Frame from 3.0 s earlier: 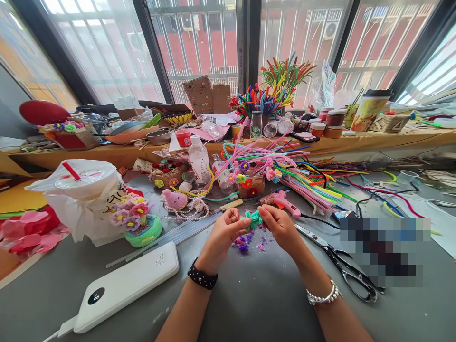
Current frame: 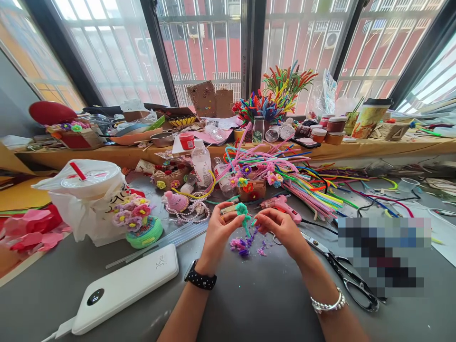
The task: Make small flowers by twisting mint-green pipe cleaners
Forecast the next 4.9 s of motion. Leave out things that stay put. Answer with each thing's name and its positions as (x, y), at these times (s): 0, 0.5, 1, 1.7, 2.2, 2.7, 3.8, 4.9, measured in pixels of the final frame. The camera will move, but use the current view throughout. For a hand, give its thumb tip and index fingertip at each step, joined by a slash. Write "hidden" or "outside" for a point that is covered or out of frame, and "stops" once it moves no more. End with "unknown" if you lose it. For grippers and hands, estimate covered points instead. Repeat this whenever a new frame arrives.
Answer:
mint-green pipe cleaner flower: (243, 213) (253, 219) stops
left hand: (246, 215)/(234, 205) (256, 224)/(245, 212) (255, 223)/(245, 212) (256, 230)/(244, 217) (254, 226)/(245, 213) (254, 223)/(248, 222) (255, 226)/(248, 225) (255, 224)/(238, 217)
right hand: (257, 218)/(254, 223) (256, 218)/(252, 215) (258, 215)/(257, 216) (259, 214)/(265, 228) (258, 217)/(252, 212) (257, 219)/(253, 215) (259, 215)/(257, 214) (258, 215)/(257, 218)

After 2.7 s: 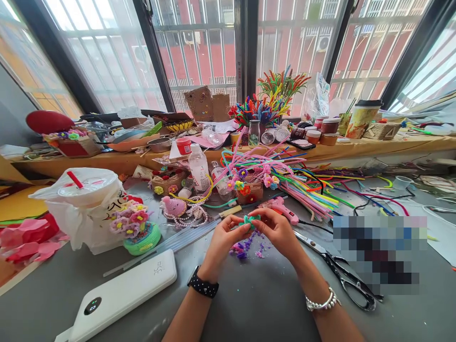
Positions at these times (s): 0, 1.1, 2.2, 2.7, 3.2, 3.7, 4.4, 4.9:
mint-green pipe cleaner flower: (250, 220) (250, 223) (249, 223) (225, 207) (235, 210) (234, 211) (251, 219) (255, 221)
left hand: (251, 226)/(245, 225) (251, 229)/(246, 228) (251, 227)/(235, 221) (225, 212)/(212, 215) (235, 215)/(220, 216) (235, 216)/(219, 217) (252, 225)/(236, 216) (247, 219)/(243, 218)
right hand: (253, 222)/(250, 218) (256, 218)/(253, 217) (255, 218)/(254, 221) (256, 215)/(252, 221) (237, 234)/(238, 237) (238, 235)/(241, 239) (253, 218)/(252, 218) (259, 214)/(258, 218)

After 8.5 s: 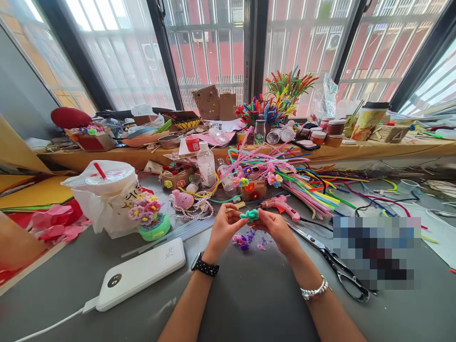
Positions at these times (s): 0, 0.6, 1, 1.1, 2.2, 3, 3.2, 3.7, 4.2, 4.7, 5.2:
mint-green pipe cleaner flower: (251, 215) (250, 218) (236, 222) stops
left hand: (249, 219)/(238, 209) (250, 221)/(236, 213) (235, 222)/(227, 215) (231, 218)/(225, 213) (228, 207)/(227, 208) (229, 209)/(228, 208) (233, 209)/(232, 207) (308, 220)/(314, 216) (320, 212)/(323, 204) (311, 213)/(319, 207) (313, 213)/(318, 208)
right hand: (259, 210)/(249, 218) (258, 211)/(256, 215) (273, 202)/(268, 210) (276, 201)/(269, 208) (311, 194)/(308, 195) (320, 195)/(324, 199) (323, 190)/(324, 197) (327, 195)/(324, 197) (330, 201)/(328, 202) (322, 201)/(323, 204) (323, 203)/(323, 207)

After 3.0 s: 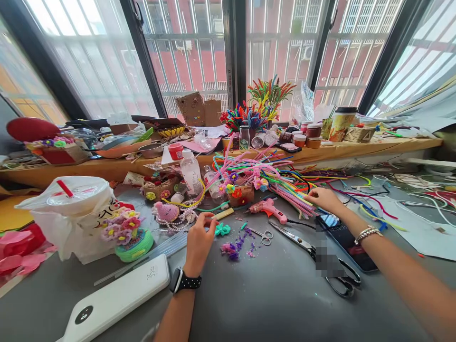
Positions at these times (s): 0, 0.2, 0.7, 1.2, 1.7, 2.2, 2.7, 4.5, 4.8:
bunch of mint-green pipe cleaners: hidden hidden hidden (291, 191) (290, 191) (290, 192) (289, 192) hidden (323, 313)
left hand: (217, 220)/(216, 219) (220, 219)/(219, 218) (293, 224)/(299, 220) (306, 214)/(308, 206) (298, 216)/(305, 209) (300, 215)/(304, 210) (307, 219)/(306, 209) (311, 221)/(311, 215) (312, 328)/(320, 317)
right hand: (305, 197)/(309, 201) (307, 192)/(310, 199) (312, 197)/(309, 198) (315, 202)/(313, 203) (308, 202)/(309, 205) stops

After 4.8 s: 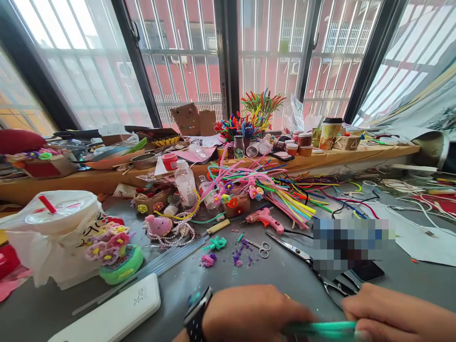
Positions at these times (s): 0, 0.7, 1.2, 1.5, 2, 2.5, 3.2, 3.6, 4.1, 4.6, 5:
bunch of mint-green pipe cleaners: (324, 329) (269, 219) (270, 215) (270, 214) (269, 216) (270, 222) (245, 226) (243, 233) stops
left hand: outside/(321, 334) (245, 235)/(241, 249) (229, 227)/(230, 239) (228, 226)/(228, 234) (213, 218)/(211, 214) (232, 228)/(232, 228) (231, 231)/(231, 222) (231, 232)/(231, 231) (228, 230)/(231, 227) (227, 230)/(227, 227) (226, 229)/(229, 230)
right hand: (355, 327)/outside (273, 205)/(269, 215) (273, 208)/(269, 212) (274, 209)/(272, 209) (282, 207)/(281, 207) (284, 206)/(275, 206) (263, 227)/(255, 228) (256, 232)/(251, 238) (253, 235)/(255, 238) (251, 233)/(252, 237) (254, 232)/(257, 240)

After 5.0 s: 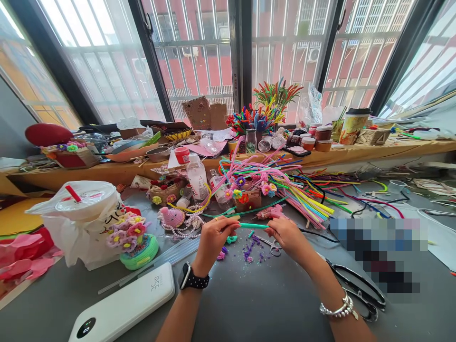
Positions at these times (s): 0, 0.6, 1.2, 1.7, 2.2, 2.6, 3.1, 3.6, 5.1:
bunch of mint-green pipe cleaners: (254, 226) (257, 233) (246, 217) (246, 211) (243, 210) (237, 204) (262, 218) (266, 221) (263, 228)
large black-handled scissors: (334, 270) (334, 270) (334, 272) (328, 270) (303, 257) (269, 250) (284, 235) (294, 228) hidden
left hand: (238, 224)/(241, 225) (250, 236)/(254, 235) (234, 221)/(239, 216) (238, 224)/(243, 224) (234, 221)/(240, 217) (232, 220)/(235, 217) (250, 231)/(257, 227) (248, 238)/(252, 242) (250, 240)/(251, 243)
right hand: (266, 228)/(269, 237) (258, 234)/(262, 238) (346, 284)/(339, 271) (348, 292)/(345, 289) (334, 304)/(306, 290) (304, 272)/(281, 290) (321, 260)/(289, 272) (332, 260)/(293, 263) unknown

